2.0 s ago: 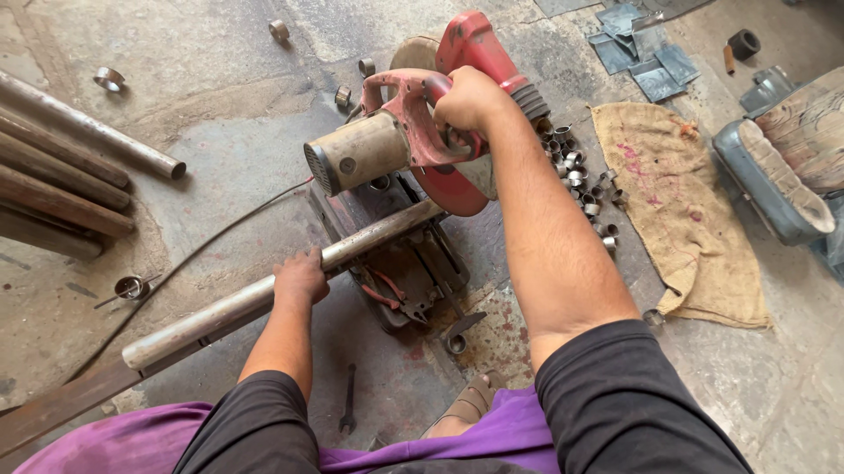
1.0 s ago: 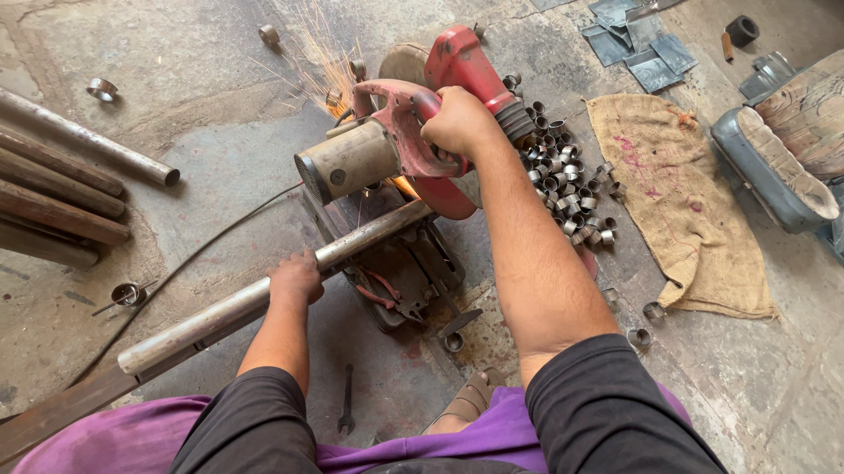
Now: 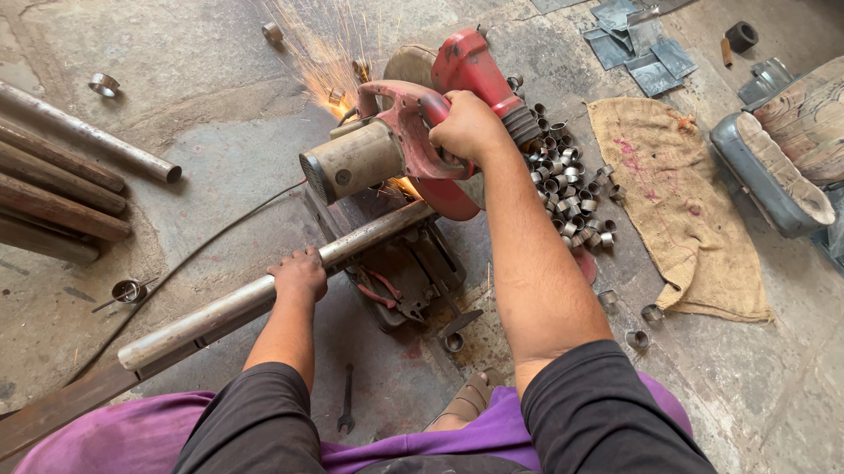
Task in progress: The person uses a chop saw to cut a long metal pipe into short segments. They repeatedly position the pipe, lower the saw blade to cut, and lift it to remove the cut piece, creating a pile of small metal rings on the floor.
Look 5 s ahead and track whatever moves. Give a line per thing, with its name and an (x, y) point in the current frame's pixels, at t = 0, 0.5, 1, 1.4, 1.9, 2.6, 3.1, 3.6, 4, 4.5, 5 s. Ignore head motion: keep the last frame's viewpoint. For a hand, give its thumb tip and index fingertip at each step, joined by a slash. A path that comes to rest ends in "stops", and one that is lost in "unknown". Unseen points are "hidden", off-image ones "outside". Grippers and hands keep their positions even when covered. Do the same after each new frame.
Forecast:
red chop saw: (411, 141) (413, 143) (413, 144) (413, 145) (414, 149) (415, 152) (416, 156) (417, 159) stops
right hand: (437, 139)/(434, 121) (439, 141)/(437, 119) (439, 143)/(438, 120) (440, 144)/(438, 121) (441, 146)/(440, 127) (443, 153)/(443, 132) (444, 160)/(444, 137) (444, 166)/(445, 142) (444, 172)/(446, 146) (446, 176)/(449, 150) (448, 181)/(449, 155)

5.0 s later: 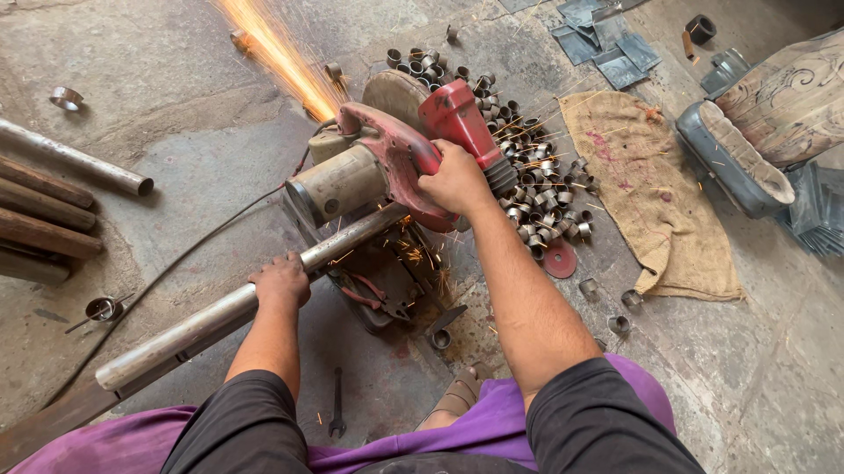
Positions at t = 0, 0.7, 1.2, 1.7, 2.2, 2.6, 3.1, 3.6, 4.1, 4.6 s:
red chop saw: (396, 165) (398, 168) (399, 169) (399, 171) (401, 173) (402, 172) (386, 140) (377, 117) (375, 114) (374, 110)
long steel pipe: (261, 290) (263, 290) (263, 290) (263, 290) (264, 290) (265, 289) (256, 285) (264, 279) (267, 275) (202, 294)
short steel ring with glowing edge: hidden hidden hidden hidden hidden hidden hidden (393, 185) (370, 160) (370, 160)
left hand: (294, 276)/(290, 252) (294, 274)/(291, 250) (294, 273)/(292, 251) (296, 275)/(292, 253) (297, 276)/(294, 252) (298, 273)/(295, 252) (281, 282)/(279, 256) (285, 284)/(273, 262) (289, 281)/(275, 259) (231, 295)/(215, 270)
right hand: (424, 180)/(424, 154) (427, 186)/(426, 159) (430, 190)/(429, 160) (432, 193)/(431, 163) (434, 194)/(434, 164) (438, 197)/(438, 167) (412, 142)/(408, 126) (389, 91)/(391, 85) (388, 90)/(390, 88) (383, 80)/(387, 83)

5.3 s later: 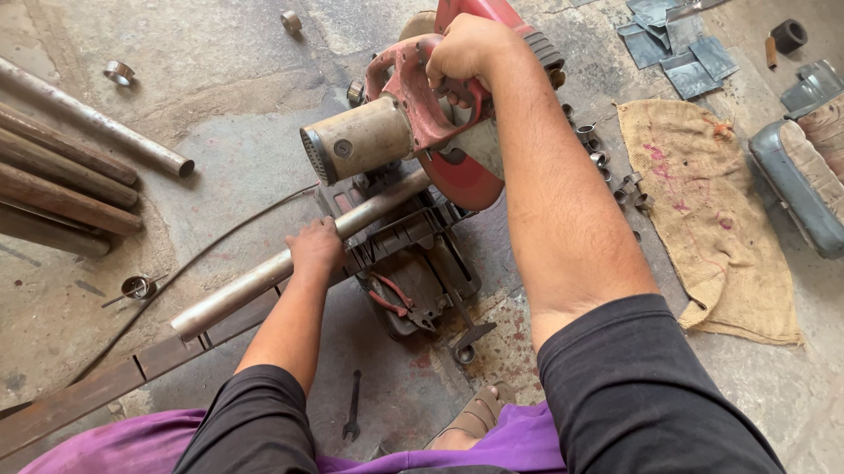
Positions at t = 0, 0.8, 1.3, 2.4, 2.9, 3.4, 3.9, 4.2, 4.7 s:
red chop saw: (421, 113) (415, 118) (413, 120) (414, 119) (418, 132) (419, 139) stops
long steel pipe: (303, 253) (285, 284) (279, 285) (294, 281) stops
left hand: (336, 249)/(325, 226) (307, 292)/(298, 263) (304, 288)/(295, 261) (307, 290)/(293, 264) (310, 286)/(296, 262) stops
right hand: (439, 82)/(442, 81) (430, 85)/(433, 84) (429, 91)/(431, 85) (432, 96)/(433, 87) (437, 115)/(439, 106) (441, 132)/(443, 129) stops

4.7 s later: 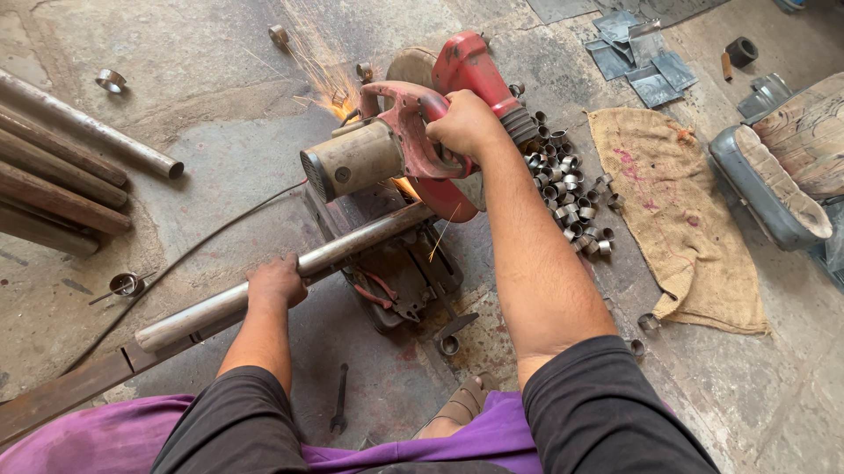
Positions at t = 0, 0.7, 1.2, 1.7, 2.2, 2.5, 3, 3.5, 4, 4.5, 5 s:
red chop saw: (410, 141) (411, 143) (412, 145) (413, 147) (413, 150) (415, 153) (415, 157) (418, 161) (419, 166) stops
right hand: (432, 135)/(433, 130) (434, 136)/(433, 130) (434, 139)/(435, 128) (438, 145)/(439, 133) (439, 151)/(442, 138) (442, 155)/(443, 143) (443, 160)/(445, 150) (446, 169)/(449, 156) (449, 175)/(451, 158) (451, 181)/(453, 163) (452, 186)/(454, 167)

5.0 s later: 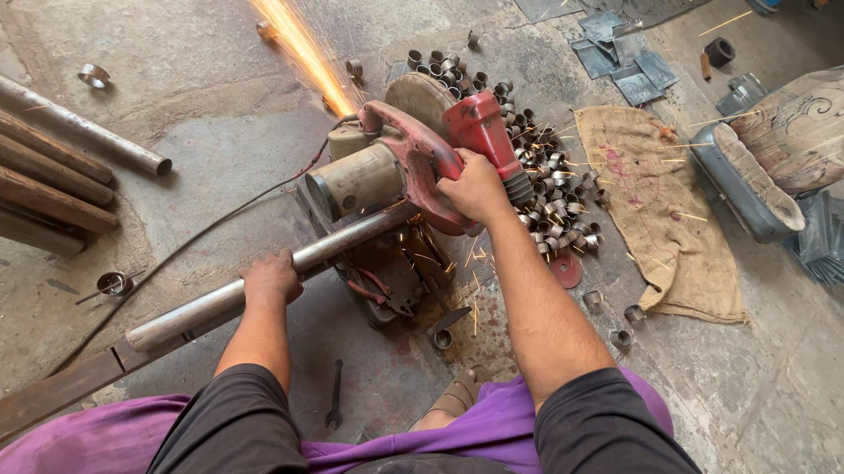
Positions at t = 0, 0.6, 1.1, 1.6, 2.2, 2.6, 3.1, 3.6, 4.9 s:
red chop saw: (413, 166) (412, 168) (413, 169) (413, 169) (409, 153) (403, 121) (402, 113) (405, 112) (407, 107)
long steel pipe: (280, 270) (280, 270) (280, 270) (280, 270) (278, 275) (281, 272) (299, 261) (281, 264) (264, 256)
short shiny steel ring: hidden hidden hidden hidden hidden (426, 203) (426, 203) (426, 203) (403, 178)
left hand: (295, 280)/(286, 260) (292, 279)/(287, 259) (294, 279)/(287, 257) (295, 279)/(288, 256) (289, 281)/(287, 258) (287, 283)/(277, 263) (304, 274)/(294, 255) (287, 279)/(276, 255) (272, 270)/(259, 243)
right hand: (443, 181)/(445, 161) (443, 185)/(446, 164) (444, 187)/(446, 164) (446, 189)/(447, 167) (441, 158)/(441, 145) (422, 98)/(426, 95) (420, 88)/(426, 85) (423, 87)/(428, 83) (419, 77)/(423, 78)

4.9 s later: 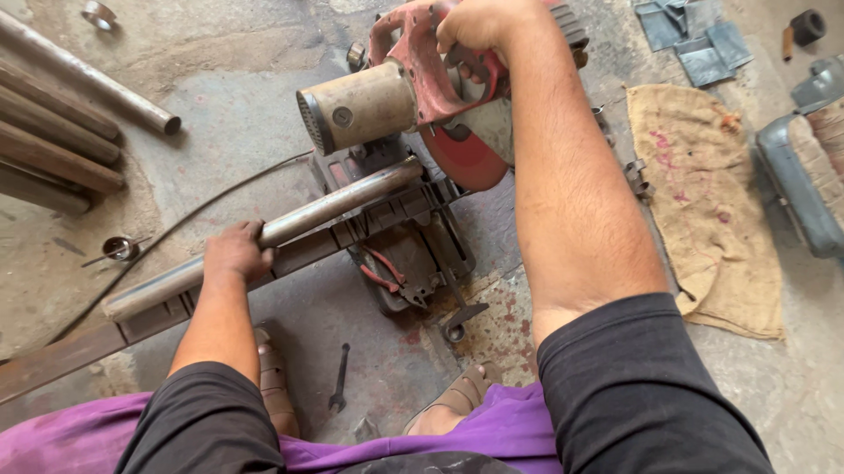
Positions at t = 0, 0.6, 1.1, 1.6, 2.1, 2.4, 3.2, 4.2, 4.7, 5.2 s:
red chop saw: (425, 82) (418, 91) (419, 90) (416, 89) (419, 109) (421, 119) (420, 123) stops
long steel pipe: (262, 238) (300, 249) stops
left hand: (271, 253)/(259, 224) (306, 262)/(301, 233) (315, 260)/(300, 236) stops
right hand: (441, 47)/(445, 49) (437, 55)/(447, 54) (439, 58)/(447, 55) (438, 63)/(445, 55) (445, 91)/(450, 89) (448, 107)/(452, 101) (451, 111)/(455, 101) (451, 116)/(453, 106) (451, 120)/(454, 111) (454, 126)/(457, 116)

